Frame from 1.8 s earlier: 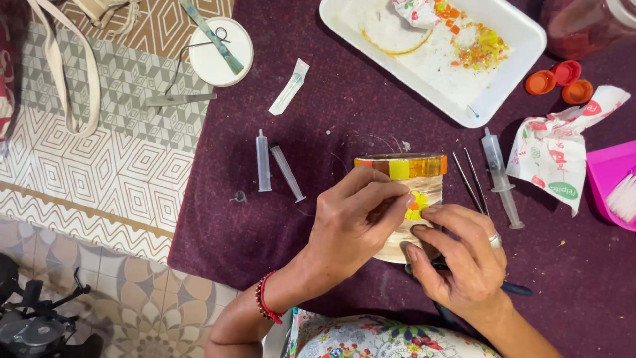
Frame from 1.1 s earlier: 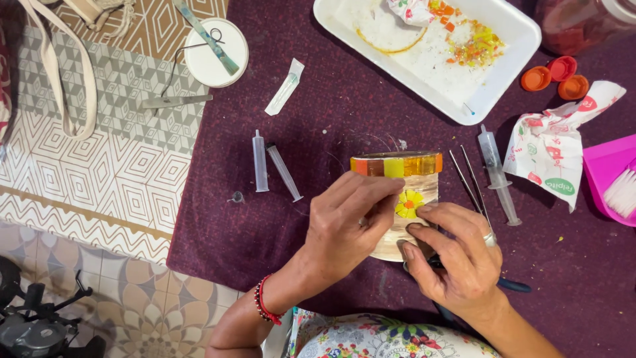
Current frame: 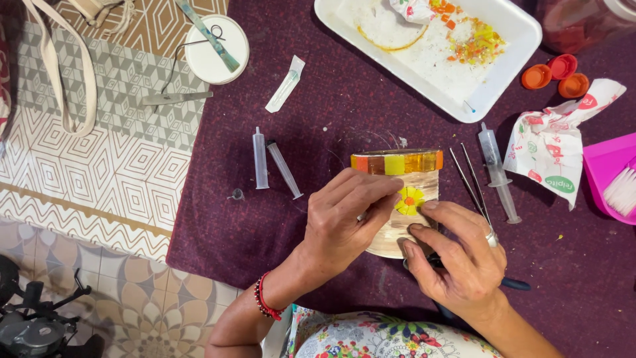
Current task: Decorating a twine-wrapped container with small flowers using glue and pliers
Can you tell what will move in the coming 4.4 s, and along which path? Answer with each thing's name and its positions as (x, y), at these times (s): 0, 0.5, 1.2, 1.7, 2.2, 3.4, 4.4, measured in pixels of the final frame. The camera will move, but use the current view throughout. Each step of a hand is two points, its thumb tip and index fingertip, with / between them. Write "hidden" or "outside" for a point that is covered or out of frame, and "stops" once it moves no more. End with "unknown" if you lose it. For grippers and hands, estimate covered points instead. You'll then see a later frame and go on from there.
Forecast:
left hand: (395, 192)/(398, 187) (393, 191)/(396, 185) (398, 194)/(402, 185) (397, 193)/(398, 184) (395, 192)/(395, 186) (407, 209)/(408, 188) (396, 221)/(402, 207)
right hand: (409, 239)/(415, 229) (408, 240)/(414, 229) (407, 239)/(414, 230) (407, 240)/(413, 229) (409, 241)/(416, 228) (415, 261)/(433, 251) (421, 261)/(440, 242)

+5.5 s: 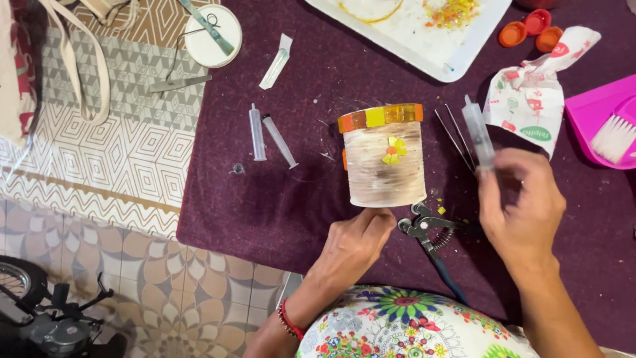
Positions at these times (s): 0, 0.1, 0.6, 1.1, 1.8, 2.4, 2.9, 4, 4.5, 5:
wood-toned container with orange and yellow tiled rim: (384, 156) (384, 156) (384, 156) (385, 159) (397, 161) stops
large clear syringe with plunger: (483, 147) (497, 169) (547, 177) (457, 33) (433, 56) (416, 64) (420, 58) (415, 68) (418, 65) (425, 56)
left hand: (387, 221)/(387, 224) (391, 217)/(388, 226) (403, 234)/(408, 229) (398, 225)/(362, 106) (410, 231)/(372, 103) (409, 222)/(375, 104) (409, 224)/(376, 103) (412, 222)/(358, 104) (411, 223)/(359, 104) (409, 220)/(377, 104)
right hand: (492, 167)/(500, 161) (495, 188)/(524, 191) (576, 189)/(559, 182) (463, 28)/outside outside/(438, 67) (424, 27)/(398, 60) (429, 22)/(409, 54) (417, 38)/(407, 65) (421, 37)/(411, 61) (432, 19)/(420, 49)

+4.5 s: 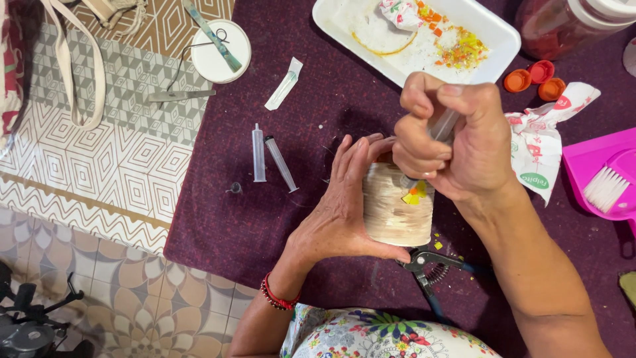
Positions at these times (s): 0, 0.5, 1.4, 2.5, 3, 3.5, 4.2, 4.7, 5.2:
large clear syringe with plunger: (440, 127) (448, 121) (438, 258) (408, 223) (460, 242) (471, 223) stops
white paper napkin with red and green print: (539, 144) (539, 144) (539, 144) (539, 144) (539, 144) (539, 144) (631, 178) (585, 239) (601, 256)
left hand: (411, 264)/(369, 145) (411, 264)/(387, 146) (429, 341)/(464, 258) (405, 248)/(440, 214) (418, 315)/(444, 211) (534, 272)/(583, 224) (603, 237)/outside (601, 317)/(632, 264) outside/(623, 300)
right hand: (443, 97)/(428, 115) (455, 81)/(439, 105) (450, 304)/(467, 300) (437, 292)/(452, 272) (474, 284)/(491, 267) (481, 250)/(490, 244) (628, 246)/outside (549, 273)/(543, 276) (498, 283)/(488, 280)

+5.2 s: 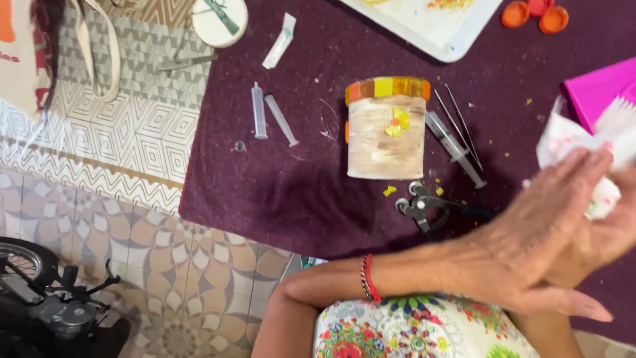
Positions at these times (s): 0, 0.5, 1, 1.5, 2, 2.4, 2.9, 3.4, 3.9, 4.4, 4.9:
white paper napkin with red and green print: (581, 159) (526, 215) (586, 197) (511, 125) stops
small yellow petal tile: (393, 189) (393, 189) (393, 189) (393, 189) (394, 194) (392, 177) (388, 150) (383, 112) stops
left hand: (591, 326)/(591, 183) (468, 172)/(537, 126) (533, 357)/(560, 213) (380, 209)/(383, 201) (397, 198)/(390, 190) (394, 203)/(390, 207) (361, 167)/(366, 164) (378, 107)/(382, 112) (386, 111)/(387, 113) (350, 96)/(357, 79) (362, 126)/(347, 95)
right hand: (495, 220)/(484, 217) (505, 234)/(501, 235) (569, 233)/(567, 231) (512, 168)/(497, 131) (444, 194)/(438, 188) (435, 189)/(428, 183) (430, 171)/(424, 166) (388, 179)/(476, 112) (383, 181)/(459, 115) (383, 179)/(464, 115) (383, 175)/(427, 121)

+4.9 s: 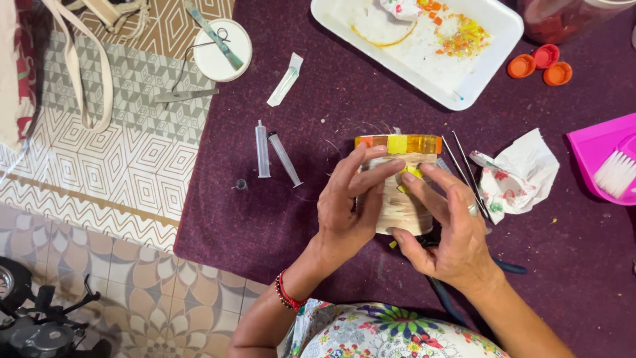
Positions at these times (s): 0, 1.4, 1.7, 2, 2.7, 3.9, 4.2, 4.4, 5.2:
left hand: (377, 178)/(366, 152) (377, 179)/(389, 161) (379, 181)/(368, 157) (380, 181)/(368, 159) (380, 181)/(372, 156) (379, 182)/(364, 153) (377, 182)/(360, 154) (376, 182)/(356, 154) (393, 263)/(389, 266)
right hand: (397, 227)/(454, 190) (396, 227)/(434, 175) (398, 225)/(475, 193) (395, 227)/(439, 189) (397, 225)/(453, 189) (398, 219)/(458, 186) (403, 224)/(473, 184) (412, 222)/(483, 184) (449, 202)/(478, 165)

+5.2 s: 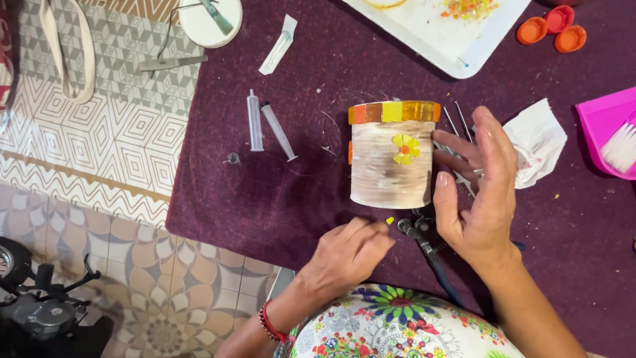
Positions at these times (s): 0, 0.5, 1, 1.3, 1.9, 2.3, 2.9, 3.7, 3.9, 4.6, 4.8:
small yellow petal tile: (390, 220) (392, 187) (395, 152) (394, 148) (390, 146) (393, 146) (394, 148) stops
left hand: (389, 240)/(384, 242) (394, 244)/(397, 239) (387, 154)/(377, 130) (385, 149)/(368, 119) (381, 151)/(371, 119) (383, 155)/(357, 120) (384, 162)/(351, 131) (392, 165)/(361, 146) (392, 166)/(365, 147) (395, 185)/(400, 165) (394, 170)/(376, 151)
right hand: (449, 174)/(482, 132) (421, 198)/(444, 164) (407, 194)/(471, 148) (406, 191)/(465, 146) (410, 190)/(469, 150) (410, 193)/(442, 150) (418, 190)/(448, 151) (426, 189)/(479, 155) (423, 191)/(476, 159) (429, 195)/(510, 160) (434, 193)/(522, 157)

